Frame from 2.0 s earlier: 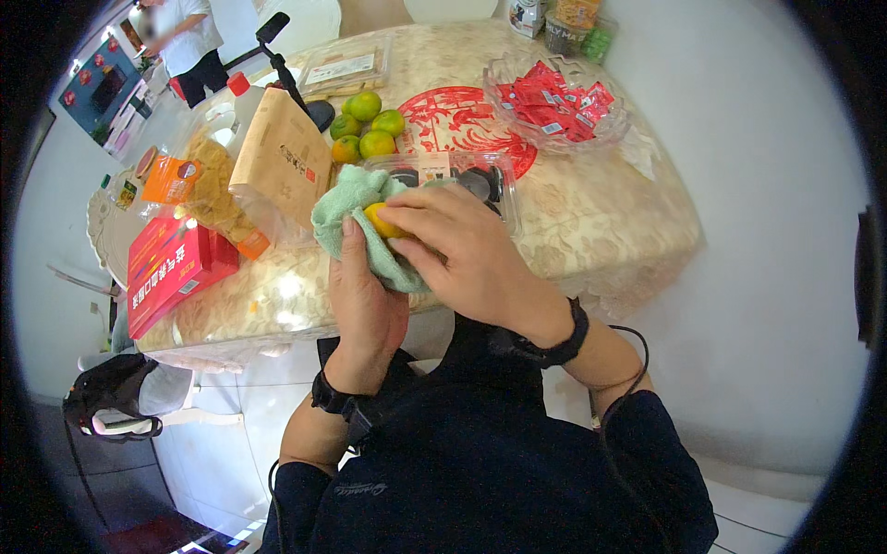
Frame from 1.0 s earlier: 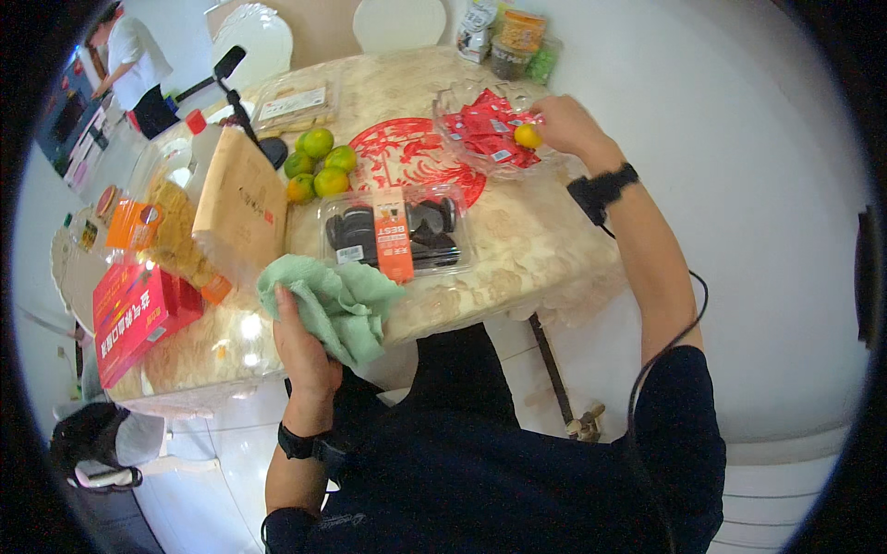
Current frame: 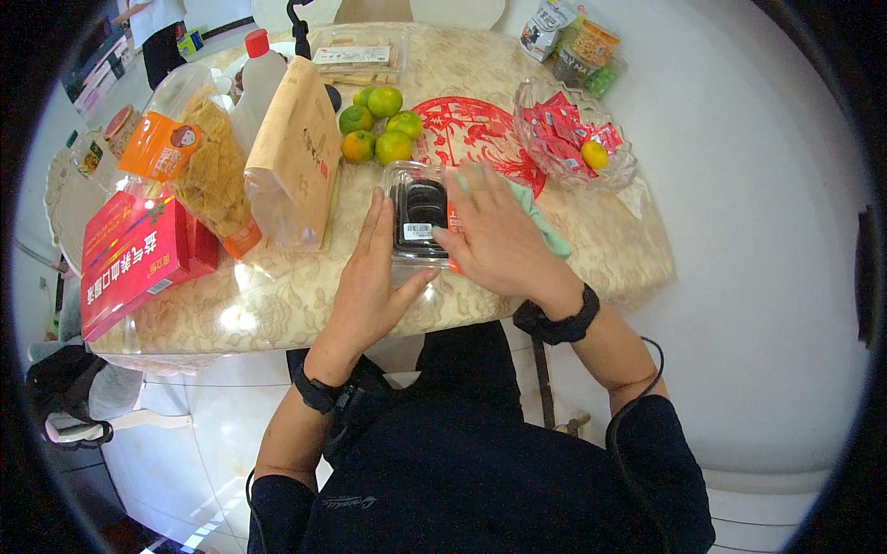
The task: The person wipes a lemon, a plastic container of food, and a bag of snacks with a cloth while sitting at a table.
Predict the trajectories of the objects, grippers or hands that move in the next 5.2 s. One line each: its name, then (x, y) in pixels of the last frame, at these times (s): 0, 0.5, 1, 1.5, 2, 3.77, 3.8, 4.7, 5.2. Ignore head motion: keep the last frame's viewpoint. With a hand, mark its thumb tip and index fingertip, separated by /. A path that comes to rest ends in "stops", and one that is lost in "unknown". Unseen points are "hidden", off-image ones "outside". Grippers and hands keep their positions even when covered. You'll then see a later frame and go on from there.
light green cloth: (538, 222) (482, 205) (397, 202) (445, 161) (508, 202) (483, 178) (471, 186) (528, 215) (419, 253)
clear plastic box of dark food with orange label: (446, 215) (456, 218) (463, 216) (490, 215) (498, 209) (439, 200) (437, 200) (450, 204) (451, 204)
left hand: (426, 270)/(388, 194) (419, 269)/(388, 192) (419, 269)/(373, 196) (421, 275)/(421, 216) (447, 249)/(480, 191) (402, 153)/(396, 148) (400, 154)/(394, 150) (399, 148)/(402, 158) (395, 150)/(397, 158)
right hand: (444, 227)/(461, 171) (502, 226)/(508, 187) (395, 227)/(387, 191) (459, 167)/(453, 159) (524, 228)/(514, 207) (485, 222)/(477, 190) (478, 227)/(467, 195) (535, 240)/(533, 229) (421, 295)/(413, 272)

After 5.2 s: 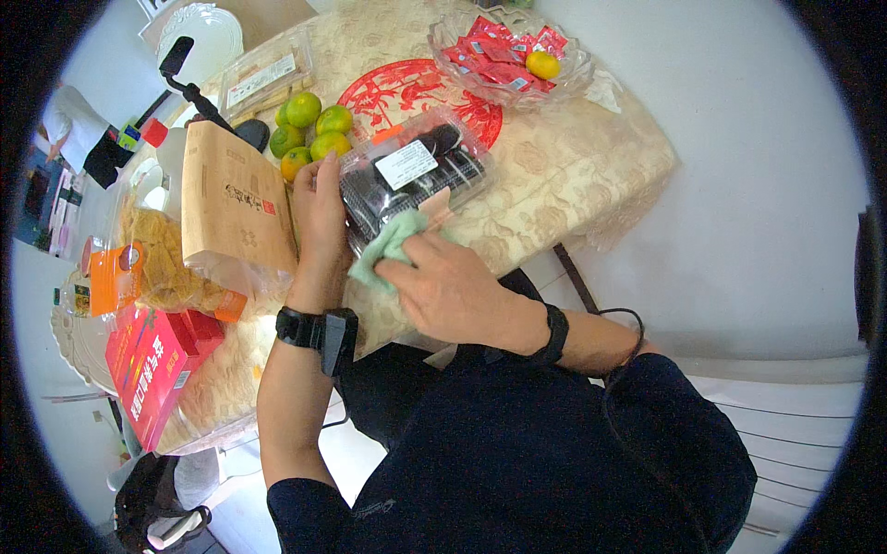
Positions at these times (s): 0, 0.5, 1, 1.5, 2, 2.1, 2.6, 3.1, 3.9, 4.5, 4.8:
light green cloth: (391, 247) (523, 161) (530, 154) (395, 191) (366, 189) (372, 192) (407, 231) (509, 185) (502, 181) (542, 178) (537, 182)
clear plastic box of dark food with orange label: (410, 177) (420, 176) (428, 179) (425, 199) (432, 177) (434, 177) (419, 163) (402, 167) (399, 184) (447, 181) (448, 214)
left hand: (329, 154)/(337, 159) (353, 174)/(313, 134) (319, 176)/(364, 166) (306, 172)/(385, 156) (318, 175)/(366, 164) (330, 179)/(370, 167) (319, 152)/(368, 140) (296, 162)/(348, 146) (286, 169)/(339, 153) (427, 265)/(415, 203) (454, 316)/(467, 268)
right hand: (410, 286)/(392, 268) (528, 187)/(529, 161) (532, 167)/(529, 141) (428, 205)/(402, 178) (368, 279)/(355, 257) (373, 284)/(360, 264) (410, 304)/(395, 283) (503, 228)/(492, 215) (518, 185)/(515, 153) (562, 168)/(555, 147) (551, 169)/(542, 156)

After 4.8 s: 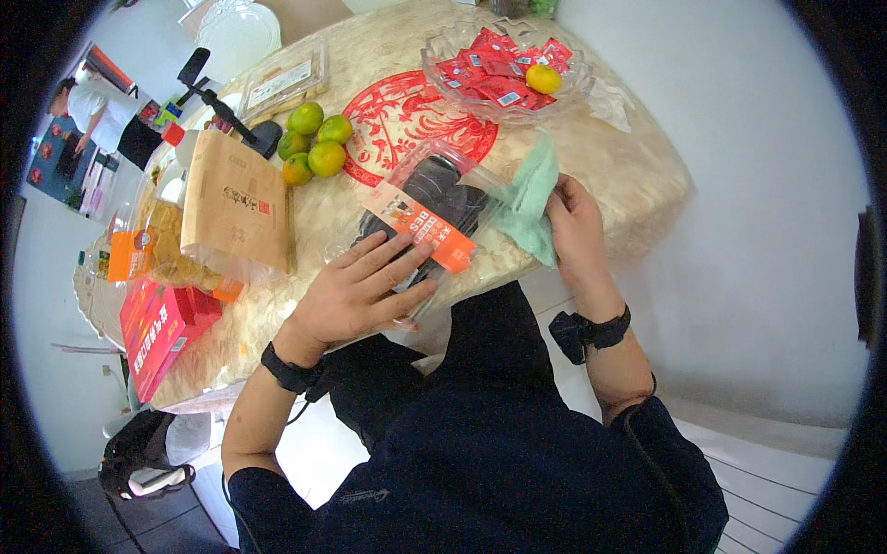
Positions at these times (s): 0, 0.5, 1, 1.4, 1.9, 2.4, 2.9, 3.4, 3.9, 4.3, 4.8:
light green cloth: (529, 202) (519, 238) (399, 268) (330, 260) (392, 180) (486, 199) (556, 155) (500, 158) stops
clear plastic box of dark food with orange label: (420, 229) (423, 232) (401, 226) (401, 229) (407, 230) (407, 222) (417, 226) (403, 227) (405, 225) (408, 215) (408, 215)
crumpled white tissue: (608, 105) (608, 105) (608, 105) (608, 105) (608, 105) (608, 105) (608, 105) (608, 105) (592, 127) (396, 283) (369, 257)
left hand: (416, 326)/(431, 282) (414, 309)/(415, 251) (411, 301)/(336, 238) (408, 299)/(357, 248) (405, 298)/(325, 237) (399, 299)/(325, 241) (406, 306)/(329, 248) (401, 306)/(319, 255) (404, 322)/(319, 253) (415, 344)/(352, 278) (313, 201)/(323, 223)
right hand: (540, 189)/(536, 176) (538, 227)/(543, 197) (421, 293)/(396, 278) (360, 242)/(331, 233) (407, 161)/(402, 155) (511, 199)/(515, 190) (574, 170)/(585, 145) (579, 135)/(584, 113) (604, 138)/(601, 122) (421, 292)/(416, 269) (469, 242)/(469, 251)

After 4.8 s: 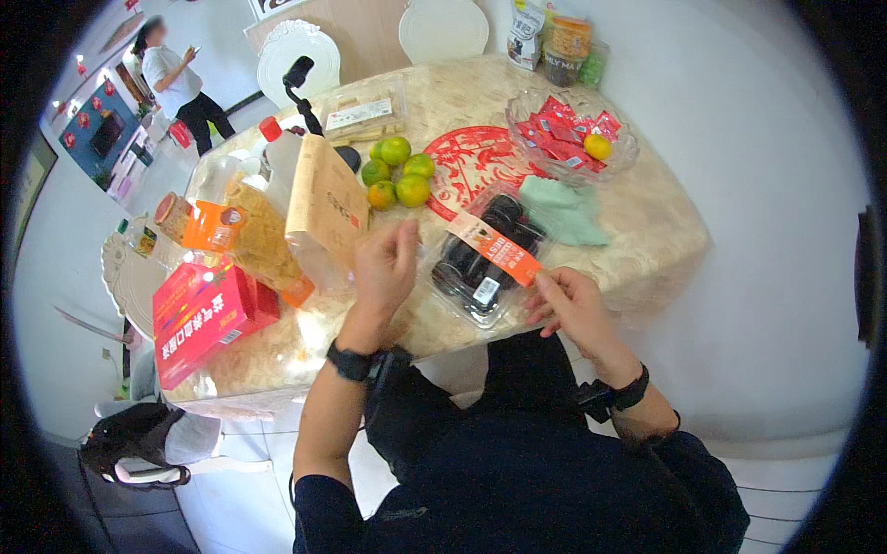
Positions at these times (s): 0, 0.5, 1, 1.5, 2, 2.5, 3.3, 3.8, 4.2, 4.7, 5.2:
light green cloth: (563, 211) (563, 211) (563, 211) (563, 211) (563, 211) (563, 211) (575, 199) (548, 206) (429, 186) (435, 162) (443, 173)
clear plastic box of dark food with orange label: (491, 253) (494, 253) (497, 285) (691, 205) (685, 185) (676, 181) stops
crumpled white tissue: (456, 280) (432, 262) (413, 248) (407, 264) (408, 257) (416, 256) (409, 194) (419, 186) (442, 243) (439, 231) (462, 243)
green-yellow citrus fruit: (412, 190) (412, 190) (412, 190) (412, 190) (412, 190) (412, 190) (419, 189) (423, 189) (434, 192) (449, 195) (445, 198)
left hand: (410, 223)/(411, 245) (418, 223)/(415, 255) (405, 225)/(417, 245) (401, 229)/(409, 253) (402, 236)/(405, 257) (419, 221)/(414, 238) (422, 183)/(415, 180) (433, 198)/(412, 170) (427, 197)/(447, 195) (421, 191)/(448, 203) (448, 201)/(459, 200)
right hand: (540, 276)/(534, 286) (562, 221)/(558, 237) (578, 271)/(576, 302) (735, 260)/(718, 268) (694, 215)/(677, 214) (688, 215)/(672, 217) (504, 215)/(513, 199) (551, 223)/(555, 211) (432, 200)/(421, 178) (444, 159)/(433, 158) (443, 178)/(442, 169)

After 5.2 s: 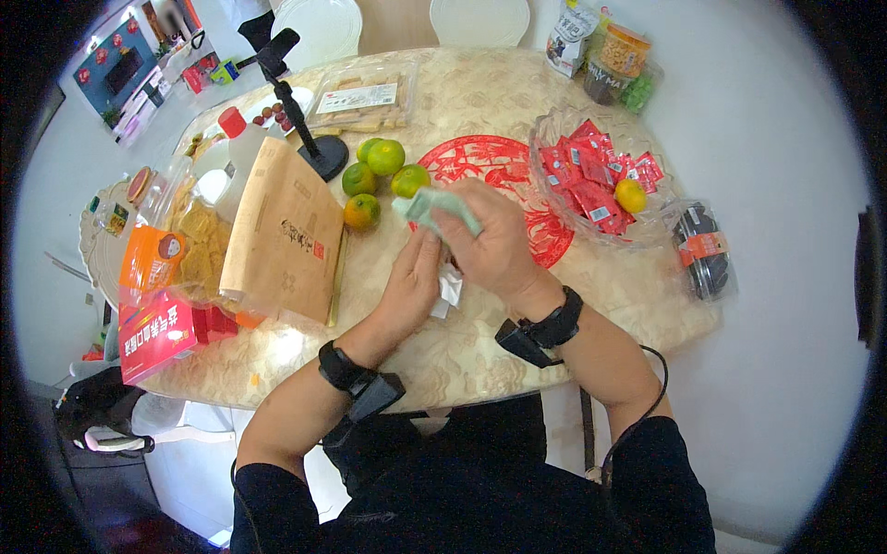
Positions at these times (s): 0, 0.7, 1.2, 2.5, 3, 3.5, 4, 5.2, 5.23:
light green cloth: (437, 209) (420, 194) (425, 201) (490, 201) (490, 201) (490, 201) (490, 201) (475, 186) (481, 193)
crumpled white tissue: (448, 289) (418, 280) (422, 276) (428, 277) (429, 263) (444, 259) (447, 250) (401, 255) (400, 256)
green-yellow citrus fruit: (437, 231) (428, 237) (427, 237) (426, 205) (615, 143) (621, 164) stops
green citrus fruit: (410, 181) (410, 181) (410, 181) (410, 181) (410, 181) (410, 181) (416, 179) (404, 208) (404, 208)
left hand: (440, 236)/(454, 232) (395, 209)/(455, 243) (400, 213)/(451, 251) (405, 203)/(439, 209) (431, 203)/(442, 232) (430, 201)/(442, 227) (416, 203)/(429, 197) (378, 194)/(421, 218) (381, 194)/(423, 216)
right hand: (435, 215)/(438, 200) (425, 205)/(417, 189) (423, 211)/(417, 195) (419, 216)/(421, 173) (598, 152)/(615, 123) (605, 118)/(607, 105) (415, 187)/(431, 164) (481, 200)/(491, 196) (483, 196)/(492, 191)

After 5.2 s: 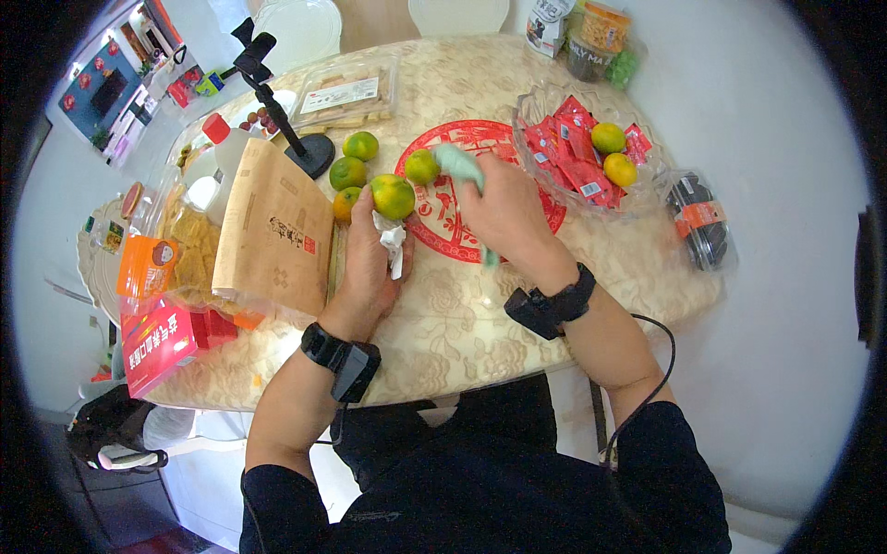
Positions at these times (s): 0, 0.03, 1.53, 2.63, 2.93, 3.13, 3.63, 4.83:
light green cloth: (460, 169) (466, 174) (422, 205) (435, 193) (448, 186) (480, 156) (464, 182) (479, 183)
crumpled white tissue: (392, 244) (392, 245) (400, 281) (428, 281) (439, 278) (434, 262) (434, 247) (448, 253)
green citrus fruit: (392, 197) (392, 196) hidden hidden hidden (420, 199) (410, 186) (566, 124)
left hand: (366, 185)/(410, 205) (368, 185)/(412, 203) (386, 203)/(445, 236) (423, 204)/(464, 236) (429, 202)/(465, 232) (413, 189)/(447, 203) (394, 180)/(440, 188) (433, 186)/(454, 210)
right hand: (469, 183)/(479, 179) (470, 178)/(480, 174) (422, 197)/(415, 195) (437, 201)/(451, 221) (446, 188)/(470, 210) (466, 162)/(485, 170) (463, 204)/(450, 151) (568, 104)/(575, 96)

